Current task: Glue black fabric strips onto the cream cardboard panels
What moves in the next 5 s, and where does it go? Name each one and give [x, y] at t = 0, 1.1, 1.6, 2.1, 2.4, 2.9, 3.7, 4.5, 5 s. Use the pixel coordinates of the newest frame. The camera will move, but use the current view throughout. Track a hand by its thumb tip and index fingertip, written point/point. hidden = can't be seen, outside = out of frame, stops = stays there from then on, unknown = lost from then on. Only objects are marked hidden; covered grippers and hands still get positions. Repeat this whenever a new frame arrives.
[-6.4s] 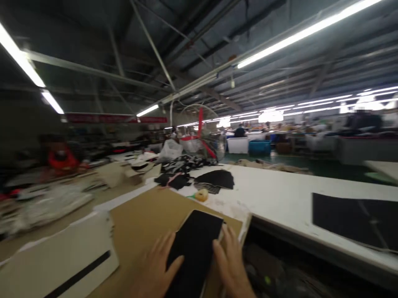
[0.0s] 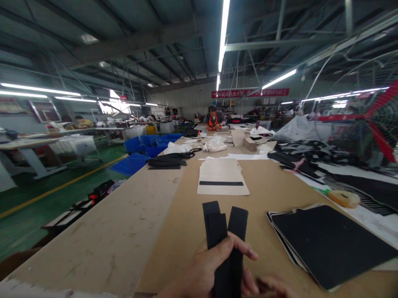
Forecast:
bunch of black fabric strips: [224, 248] [241, 254] [242, 267] [242, 265] [245, 267] [248, 265] [220, 230] [242, 234] [265, 268]
left hand: [231, 236]/[248, 253] [249, 223]/[249, 235] [249, 223]/[253, 228] [247, 233]/[264, 259] [249, 236]/[269, 267] [246, 234]/[269, 258] [216, 180]/[222, 184] [219, 177]/[227, 179] [236, 188]/[236, 181]

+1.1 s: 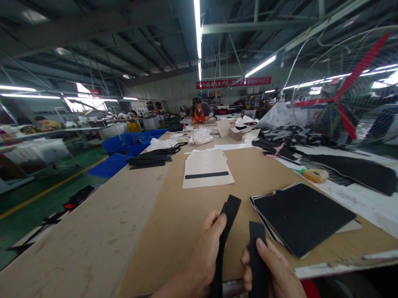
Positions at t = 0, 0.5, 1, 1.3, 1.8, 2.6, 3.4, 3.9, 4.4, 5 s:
bunch of black fabric strips: [221, 244] [222, 257] [221, 255] [225, 256] [227, 253] [196, 226] [220, 225] [241, 255] [238, 284] [222, 249]
left hand: [228, 212]/[230, 224] [228, 213]/[234, 216] [228, 222]/[244, 244] [229, 225]/[248, 252] [227, 224]/[248, 243] [192, 174]/[199, 177] [196, 170]/[204, 172] [206, 181]/[208, 173] [240, 282]/[240, 284] [237, 222]/[240, 226]
right hand: [255, 237]/[245, 255] [262, 231]/[250, 242] [247, 230]/[246, 237] [241, 230]/[245, 243] [249, 216]/[253, 232] [259, 228]/[265, 240] [242, 248]/[240, 250] [254, 270]/[260, 283] [247, 278]/[234, 284] [260, 214]/[249, 235]

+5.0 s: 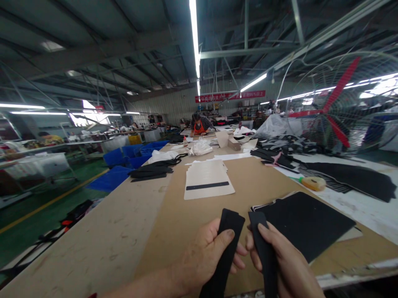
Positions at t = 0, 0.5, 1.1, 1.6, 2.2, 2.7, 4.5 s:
bunch of black fabric strips: [224, 257] [234, 251] [234, 254] [220, 253] [219, 250] [218, 249] [133, 297]
cream cardboard panel with black stripe: [208, 180] [208, 180] [208, 180] [208, 180] [208, 180] [208, 180] [201, 245]
left hand: [237, 229]/[240, 234] [235, 224]/[237, 220] [234, 226]/[221, 219] [226, 234]/[232, 261] [232, 226]/[233, 265] [238, 234]/[240, 238] [138, 297]/[163, 267]
right hand: [258, 220]/[249, 242] [252, 219]/[237, 215] [237, 224]/[224, 220] [233, 225]/[227, 212] [229, 222]/[225, 213] [224, 231]/[224, 225] [244, 263]/[238, 250]

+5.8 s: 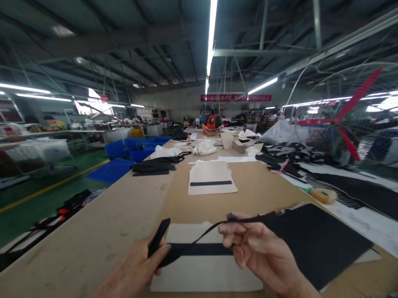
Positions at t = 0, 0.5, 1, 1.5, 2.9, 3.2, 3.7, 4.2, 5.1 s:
bunch of black fabric strips: [155, 242] [147, 251] [139, 260] [131, 268] [135, 266] [136, 263] [130, 263] [131, 263] [134, 260]
black fabric strip: [218, 224] [223, 222] [256, 247] [214, 232] [203, 233] [203, 225] [204, 228] stops
right hand: [245, 235]/[232, 221] [230, 201]/[238, 229] [246, 194]/[246, 196] [190, 223]/[198, 228] [179, 229]/[184, 236] [206, 234]/[201, 229] [231, 224]/[236, 227] [234, 226]/[238, 227] [237, 235]/[219, 226]

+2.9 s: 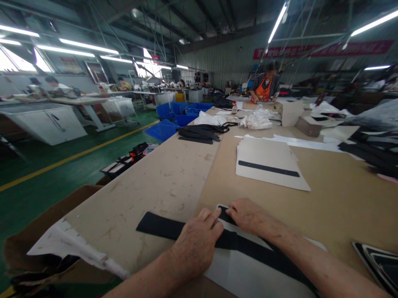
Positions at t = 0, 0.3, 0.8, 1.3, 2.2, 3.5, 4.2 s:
black fabric strip: [264, 234] [270, 227] [265, 227] [266, 227] [262, 226] [259, 226] [262, 225]
cream cardboard panel with black stripe: [255, 261] [255, 261] [255, 261] [255, 261] [255, 261] [255, 261] [265, 262]
left hand: [212, 238]/[220, 230] [207, 237]/[219, 231] [204, 236]/[220, 227] [204, 236]/[220, 226] [215, 226]/[232, 214] [213, 229]/[230, 213] [213, 227]/[227, 212]
right hand: [227, 210]/[232, 219] [270, 239]/[260, 226] [307, 238]/[312, 243] [307, 238]/[311, 241] [316, 256]/[279, 227] [279, 211]/[262, 191] [334, 279]/[320, 255]

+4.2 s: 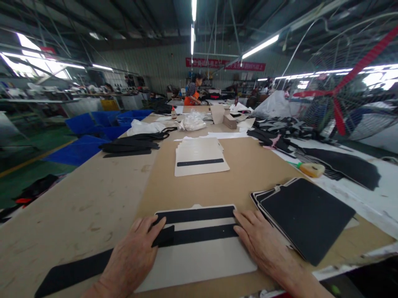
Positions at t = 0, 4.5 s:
bunch of black fabric strips: [106, 261] outside
black fabric strip: [196, 214] [286, 216]
cream cardboard panel with black stripe: [198, 244] [289, 234]
left hand: [150, 241]/[165, 219] [157, 280]/[166, 287]
right hand: [237, 227]/[232, 215] [209, 270]/[209, 279]

